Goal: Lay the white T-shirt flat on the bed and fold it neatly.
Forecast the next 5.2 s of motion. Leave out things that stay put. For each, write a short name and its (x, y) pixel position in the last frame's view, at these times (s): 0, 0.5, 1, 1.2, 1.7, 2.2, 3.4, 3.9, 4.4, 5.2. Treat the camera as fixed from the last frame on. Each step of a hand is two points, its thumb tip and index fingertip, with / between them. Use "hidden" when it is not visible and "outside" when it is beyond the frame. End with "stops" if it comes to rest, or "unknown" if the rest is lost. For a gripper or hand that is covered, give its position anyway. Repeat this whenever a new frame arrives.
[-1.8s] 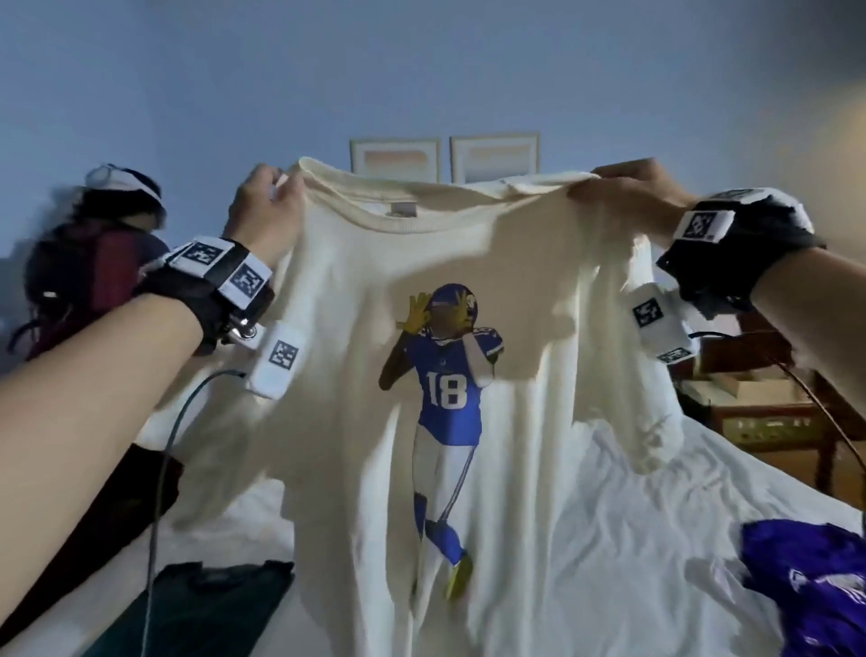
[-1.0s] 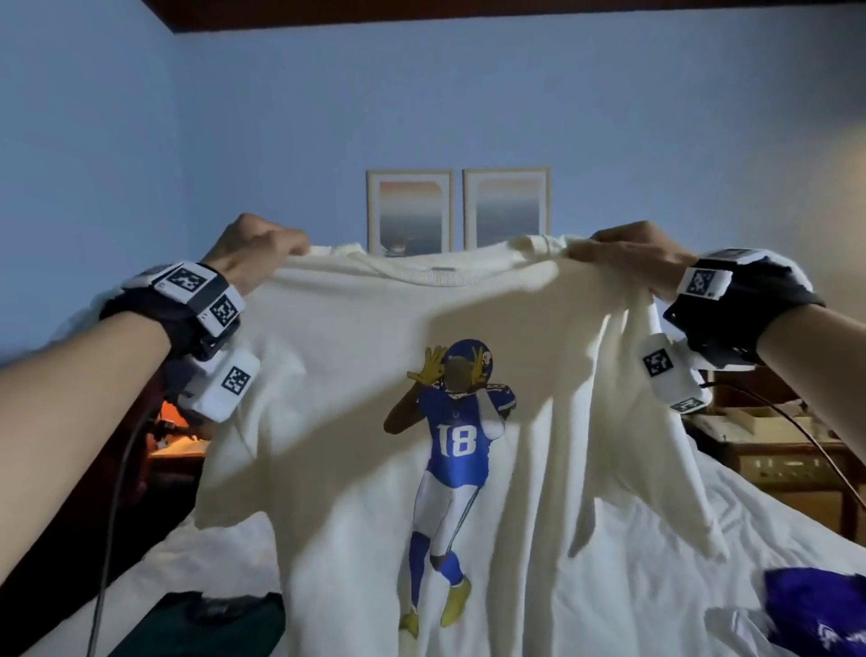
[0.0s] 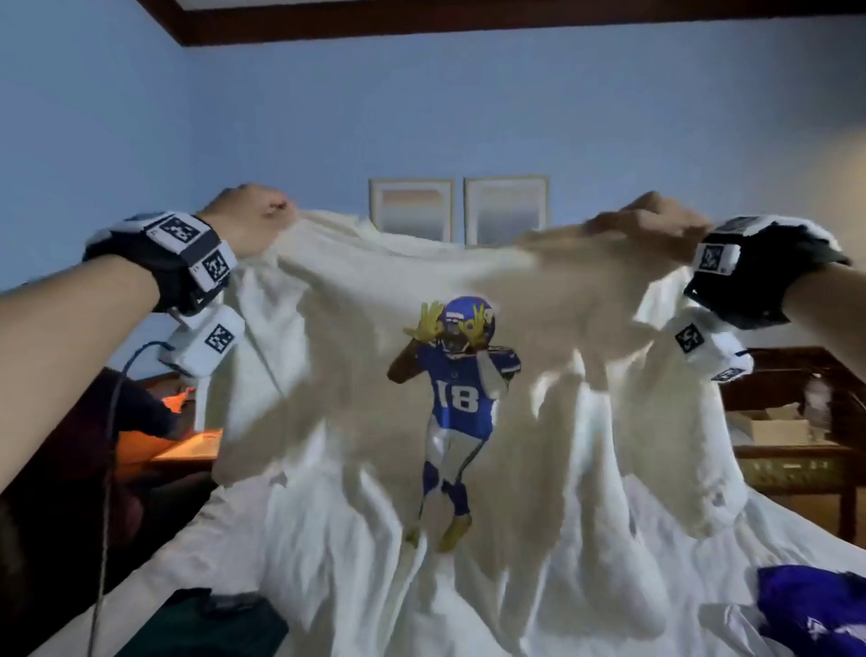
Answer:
white T-shirt with football player print: (460, 447) (460, 439) (461, 434) (468, 438) (491, 454) (475, 460) (374, 425) (445, 607) outside outside
left hand: (283, 200)/(285, 214) (310, 184)/(293, 214) (317, 217)/(311, 223) (326, 210)/(332, 211) (336, 247)/(334, 237) (340, 247)/(337, 237) (208, 152)/(207, 163) (501, 440)/(488, 458) outside outside
right hand: (587, 215)/(607, 234) (613, 204)/(633, 229) (629, 199)/(634, 217) (631, 202)/(625, 216) (638, 212)/(636, 227) (624, 227)/(622, 243) (504, 239)/(484, 250) (513, 410)/(498, 412) (632, 602)/(617, 580) outside

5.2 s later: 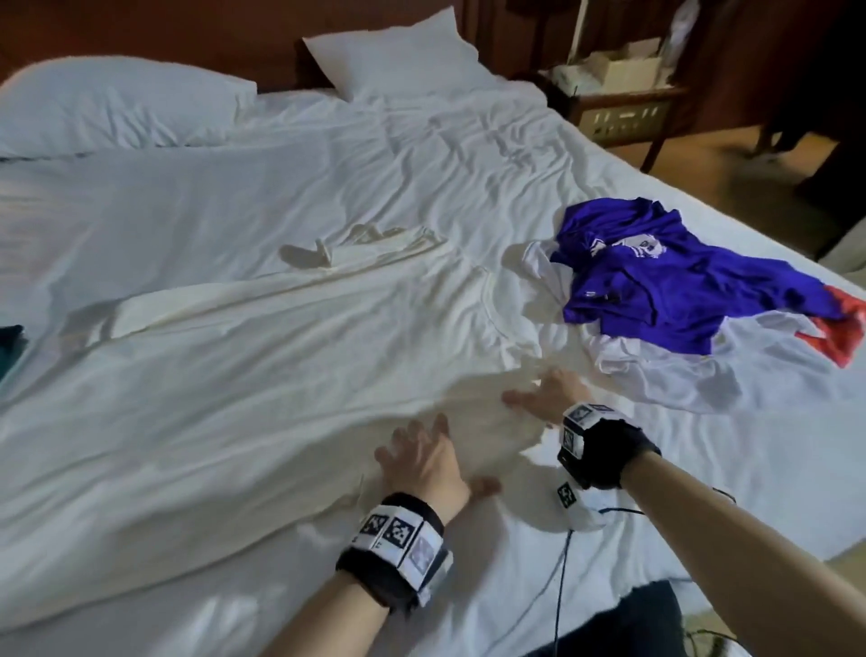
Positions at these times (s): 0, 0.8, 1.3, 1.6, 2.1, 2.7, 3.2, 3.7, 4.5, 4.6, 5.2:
white T-shirt with football player print: (257, 400) (261, 425) (257, 434) (257, 430) (260, 421) (257, 427) (224, 455) (236, 449) (241, 467) (243, 455) (236, 460)
left hand: (505, 484)/(444, 423) (541, 543)/(546, 528) (540, 565)/(531, 562) (131, 510)/(127, 499) outside outside (347, 534)/(349, 583) (433, 559)/(407, 588) (346, 534)/(347, 553) (298, 503)/(296, 489) (371, 508)/(346, 464)
right hand: (502, 394)/(539, 389) (542, 456)/(552, 471) (567, 503)/(581, 502) (314, 564)/(319, 500) (269, 535)/(216, 504) (294, 569)/(214, 544) (505, 483)/(549, 440) (573, 494)/(584, 505) (505, 481)/(541, 431) (390, 483)/(411, 431) (443, 457)/(468, 408)

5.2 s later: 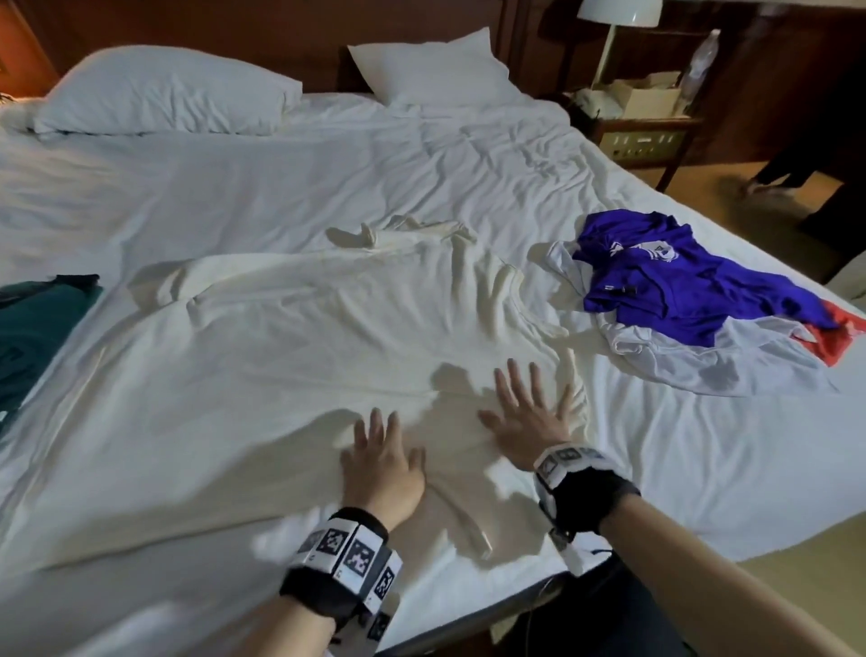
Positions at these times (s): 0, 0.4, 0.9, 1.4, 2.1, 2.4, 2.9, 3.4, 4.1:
white T-shirt with football player print: (311, 386) (318, 385) (308, 388) (317, 376) (346, 310) (340, 284) (338, 312) (325, 291) (306, 292)
left hand: (417, 443)/(393, 408) (448, 475)/(439, 476) (464, 531)/(447, 552) (372, 403)/(346, 377) (337, 328)/(324, 309) (376, 278)/(374, 270) (310, 261)/(313, 249) (253, 269)/(248, 259) (163, 246)/(138, 280)
right hand: (480, 406)/(500, 371) (576, 456)/(607, 433) (599, 474)/(613, 465) (376, 407)/(379, 374) (525, 312)/(554, 308) (410, 290)/(416, 270) (398, 240)/(385, 220) (353, 225)/(348, 211) (262, 265)/(267, 264)

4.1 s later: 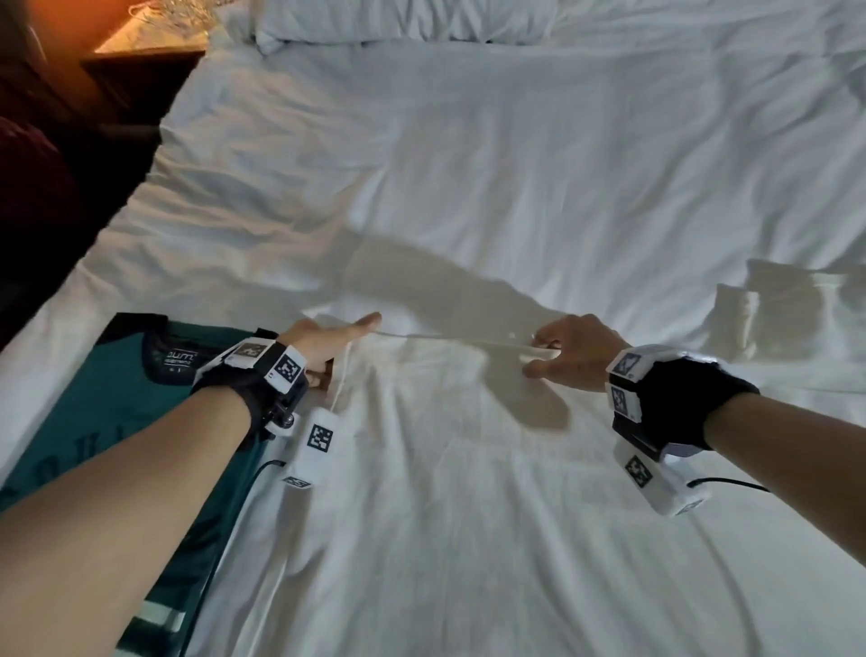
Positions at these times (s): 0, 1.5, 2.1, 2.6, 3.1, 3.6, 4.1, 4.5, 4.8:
white T-shirt with football player print: (622, 508) (660, 572) outside outside outside outside outside outside outside
left hand: (388, 321)/(347, 348) (506, 514)/(505, 453) (328, 642)/(328, 569) outside outside outside outside outside outside
right hand: (526, 368)/(529, 358) (507, 516)/(527, 451) outside outside outside outside outside outside outside

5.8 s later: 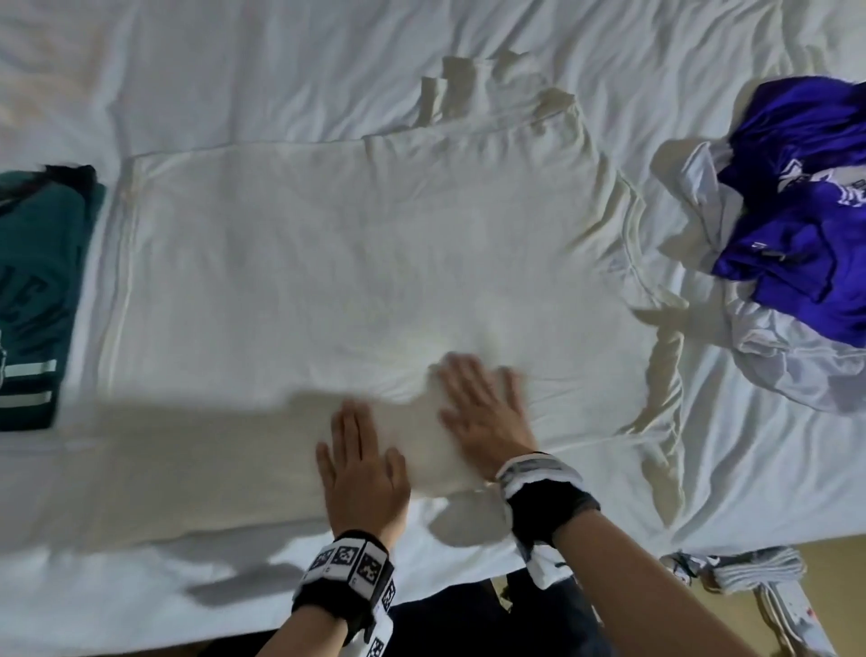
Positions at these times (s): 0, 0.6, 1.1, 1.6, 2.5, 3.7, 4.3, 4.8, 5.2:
white T-shirt with football player print: (379, 318) (363, 311) (369, 312) (374, 313) (361, 276) (359, 261) (351, 269) (359, 265) (385, 274)
left hand: (392, 452)/(364, 409) (483, 451)/(470, 404) (487, 471)/(468, 410) (398, 497)/(424, 442) (318, 403)/(320, 380) (101, 365)/(105, 376) (360, 331)/(369, 323) (407, 324)/(406, 320) (496, 286)/(481, 275)
right hand: (449, 409)/(445, 364) (666, 406)/(715, 398) (574, 483)/(626, 446) (626, 535)/(602, 474) (472, 371)/(447, 316) (356, 313)/(360, 321) (544, 309)/(519, 261) (549, 279)/(549, 234) (568, 348)/(580, 307)

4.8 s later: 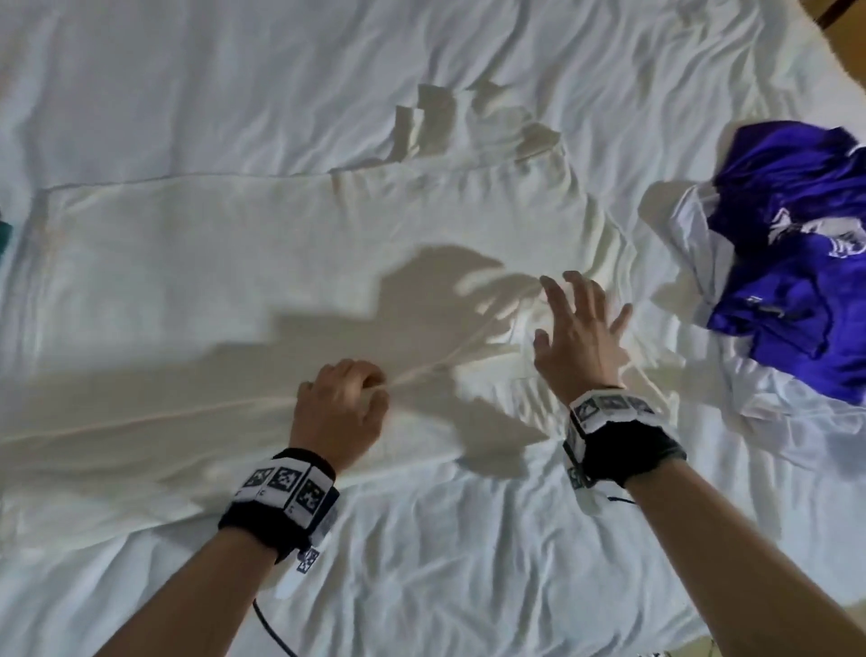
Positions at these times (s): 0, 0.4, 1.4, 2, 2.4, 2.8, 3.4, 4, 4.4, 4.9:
white T-shirt with football player print: (325, 325) (356, 334) (350, 318) (361, 318) (357, 320) (341, 321) (352, 315) (349, 317) (331, 322) (341, 308)
left hand: (382, 395)/(381, 385) (482, 344)/(464, 330) (461, 298)/(456, 303) (485, 416)/(497, 391) (486, 398)/(471, 356) (355, 405)/(351, 388) (115, 446)/(128, 433) (140, 450)/(111, 419) (344, 262)/(323, 228) (333, 210)/(328, 176)
right hand: (541, 338)/(539, 287) (564, 416)/(574, 367) (547, 278)/(556, 272) (624, 408)/(602, 378) (569, 369)/(591, 330) (495, 372)/(485, 341) (323, 414)/(337, 391) (319, 408)/(345, 358) (400, 250)/(409, 209) (466, 146)/(447, 89)

